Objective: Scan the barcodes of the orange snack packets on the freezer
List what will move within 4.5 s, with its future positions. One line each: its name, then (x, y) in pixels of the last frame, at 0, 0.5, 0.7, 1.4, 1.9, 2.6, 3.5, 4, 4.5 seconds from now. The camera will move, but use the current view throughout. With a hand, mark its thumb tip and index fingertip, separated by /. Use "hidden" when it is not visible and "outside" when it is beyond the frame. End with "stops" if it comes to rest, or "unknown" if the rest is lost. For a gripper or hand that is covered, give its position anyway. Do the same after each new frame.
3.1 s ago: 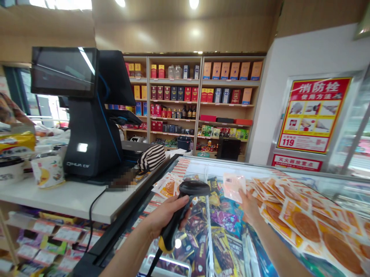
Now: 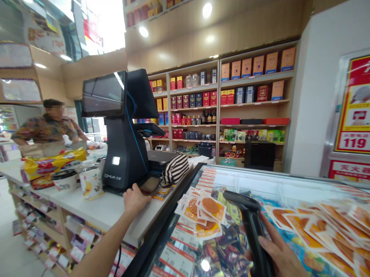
black and yellow barcode scanner: (252, 229) (253, 229) (253, 229) (255, 228) (243, 219) (226, 229) (229, 254) (197, 217) (205, 200)
black smartphone: (150, 185) (153, 179) (152, 180) (155, 179) (149, 182) stops
orange snack packet: hidden hidden hidden hidden hidden outside (314, 229) (259, 224) (247, 219)
left hand: (150, 195)/(136, 187) (153, 185)/(143, 173) (151, 186)/(142, 173) (159, 182)/(152, 174) (248, 206)/(251, 216) (231, 211)/(235, 227) (240, 234)/(239, 250) (206, 202)/(205, 214) (210, 187)/(212, 198)

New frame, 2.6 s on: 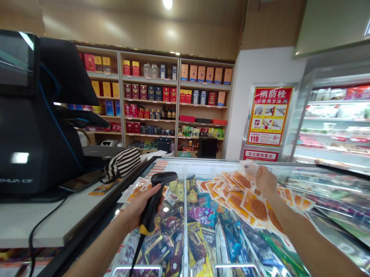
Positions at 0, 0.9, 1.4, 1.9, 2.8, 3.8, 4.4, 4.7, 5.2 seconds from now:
black and yellow barcode scanner: (155, 199) (153, 213) (133, 198) (142, 183) (164, 194) (159, 192) (162, 197) (158, 195) (163, 199)
orange snack packet: (251, 169) (206, 185) (175, 189) (167, 187) (150, 183) stops
orange snack packet: hidden hidden hidden hidden (232, 175) (199, 171) stops
left hand: (160, 185)/(163, 196) (162, 198)/(162, 210) (142, 184)/(142, 195) (148, 172)/(150, 181) (170, 182)/(172, 190) (165, 180)/(166, 190) (170, 187)/(170, 195) (165, 183)/(166, 193) (170, 186)/(173, 196)
right hand: (257, 170)/(255, 169) (218, 182)/(215, 180) (188, 187)/(185, 182) unknown

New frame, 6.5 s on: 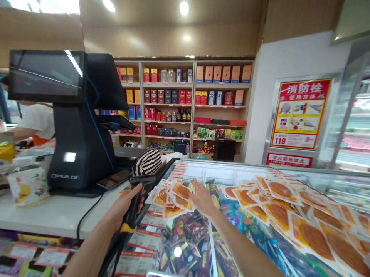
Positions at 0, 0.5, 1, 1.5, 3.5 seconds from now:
black and yellow barcode scanner: (135, 202) (169, 203) (186, 210) (194, 218) (186, 216)
orange snack packet: hidden (250, 189) (237, 187) (239, 187) hidden
left hand: (145, 185)/(145, 193) (178, 186)/(176, 198) (192, 195)/(194, 206) (203, 204)/(202, 215) (195, 214)/(192, 226)

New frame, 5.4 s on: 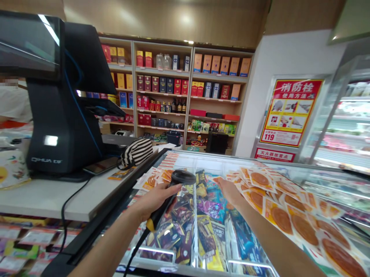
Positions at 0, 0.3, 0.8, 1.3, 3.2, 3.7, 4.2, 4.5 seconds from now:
black and yellow barcode scanner: (170, 195) (177, 202) (179, 198) (175, 192) (187, 200) (174, 204) (176, 205) (178, 204)
orange snack packet: hidden (222, 176) (221, 180) (217, 180) (173, 175) stops
orange snack packet: hidden hidden hidden hidden (239, 176) (231, 177) (224, 178) (224, 179)
left hand: (181, 185)/(176, 198) (189, 191)/(184, 203) (190, 187)/(186, 198) (186, 179)/(184, 191) (196, 188)/(193, 199) (184, 193)/(182, 205) (185, 202)/(181, 211) (187, 202)/(183, 210)
right hand: (223, 178)/(221, 180) (234, 166)/(233, 169) (230, 171)/(230, 174) (227, 170)/(227, 173) (250, 171)/(244, 173) unknown

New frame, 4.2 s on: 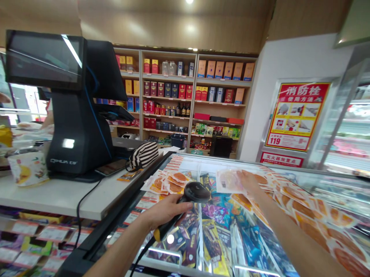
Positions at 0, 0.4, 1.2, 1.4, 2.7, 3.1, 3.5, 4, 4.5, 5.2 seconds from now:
black and yellow barcode scanner: (184, 206) (185, 205) (160, 191) (153, 190) (183, 196) (186, 201) (186, 210) (190, 209) (152, 196) (182, 188)
orange snack packet: (230, 182) (230, 182) (217, 179) (205, 176) (180, 176) (180, 176) (180, 176) (180, 176) hidden hidden
orange snack packet: hidden hidden hidden hidden (252, 182) (253, 176) (231, 175) (225, 176) (201, 181) (197, 177)
left hand: (193, 204)/(188, 212) (194, 204)/(191, 212) (171, 181)/(167, 192) (163, 178)/(160, 190) (193, 187)/(189, 200) (197, 192)/(193, 205) (199, 201)/(193, 215) (201, 199)/(199, 211) (164, 182)/(162, 194) (190, 176)/(189, 185)
right hand: (238, 171)/(236, 177) (236, 172)/(235, 177) (223, 172)/(220, 174) (210, 173)/(207, 171) (253, 180)/(249, 177) (262, 173)/(259, 177) (240, 171)/(238, 171) (234, 171)/(232, 171) (208, 182)/(204, 179) (201, 186)/(196, 181)

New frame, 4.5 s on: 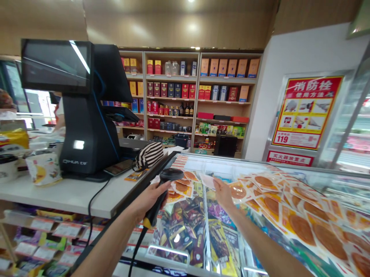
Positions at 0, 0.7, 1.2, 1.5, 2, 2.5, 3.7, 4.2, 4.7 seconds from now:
black and yellow barcode scanner: (160, 195) (189, 187) (266, 189) (260, 195) (247, 207) (252, 203) (330, 216) (299, 215) (298, 214)
orange snack packet: (207, 181) (198, 177) (192, 175) stops
orange snack packet: (238, 190) (238, 190) (240, 189) (225, 183) (203, 170) hidden (184, 174) stops
orange snack packet: hidden hidden hidden hidden hidden hidden (252, 200) (226, 183) (231, 183)
left hand: (171, 181)/(169, 194) (196, 176)/(196, 185) (248, 200)/(242, 187) (231, 189)/(231, 186) (205, 178)/(206, 174) unknown
right hand: (214, 181)/(210, 179) (208, 186)/(202, 181) (267, 181)/(260, 184) unknown

